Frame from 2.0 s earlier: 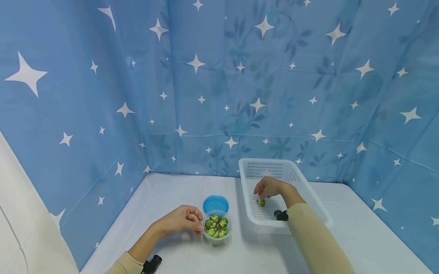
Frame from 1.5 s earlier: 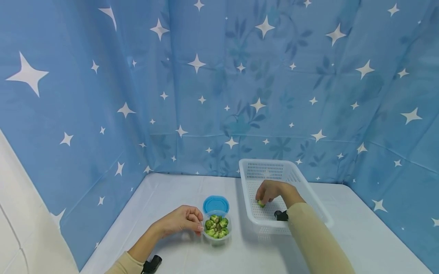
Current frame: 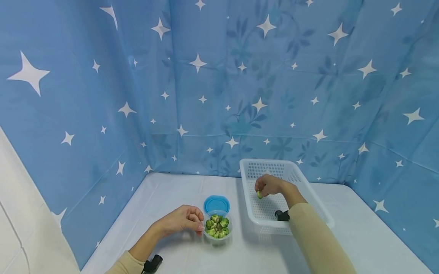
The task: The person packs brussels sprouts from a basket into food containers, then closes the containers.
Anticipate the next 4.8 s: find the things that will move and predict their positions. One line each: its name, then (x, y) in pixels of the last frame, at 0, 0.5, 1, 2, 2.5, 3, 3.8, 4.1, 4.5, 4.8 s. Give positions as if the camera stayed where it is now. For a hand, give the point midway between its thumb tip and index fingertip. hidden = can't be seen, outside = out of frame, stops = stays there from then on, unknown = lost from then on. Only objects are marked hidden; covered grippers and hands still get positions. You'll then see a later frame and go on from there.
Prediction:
green brussels sprout: (259, 194) (253, 182) (243, 176) (223, 188) (222, 202) (221, 210) (217, 224) (215, 229) stops
right hand: (262, 194) (256, 183) (245, 177) (226, 190) (224, 203) (224, 213) (220, 226) (219, 231) stops

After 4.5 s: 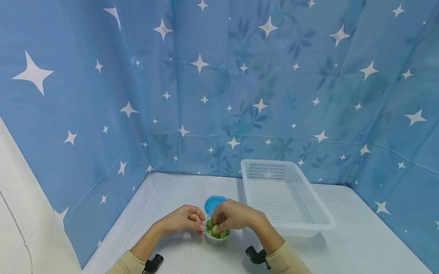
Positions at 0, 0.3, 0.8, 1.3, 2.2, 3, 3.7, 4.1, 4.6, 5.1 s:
round blue container lid: (217, 205) (217, 205) (217, 205) (217, 205) (218, 205) (212, 184) (214, 196) (213, 195) (217, 217) (219, 223)
left hand: (207, 226) (207, 226) (207, 226) (206, 221) (213, 199) (209, 176) (213, 184) (207, 192) (213, 208) (216, 215)
right hand: (219, 231) (219, 233) (218, 225) (211, 193) (231, 198) (224, 186) (224, 184) (225, 187) (227, 208) (230, 217)

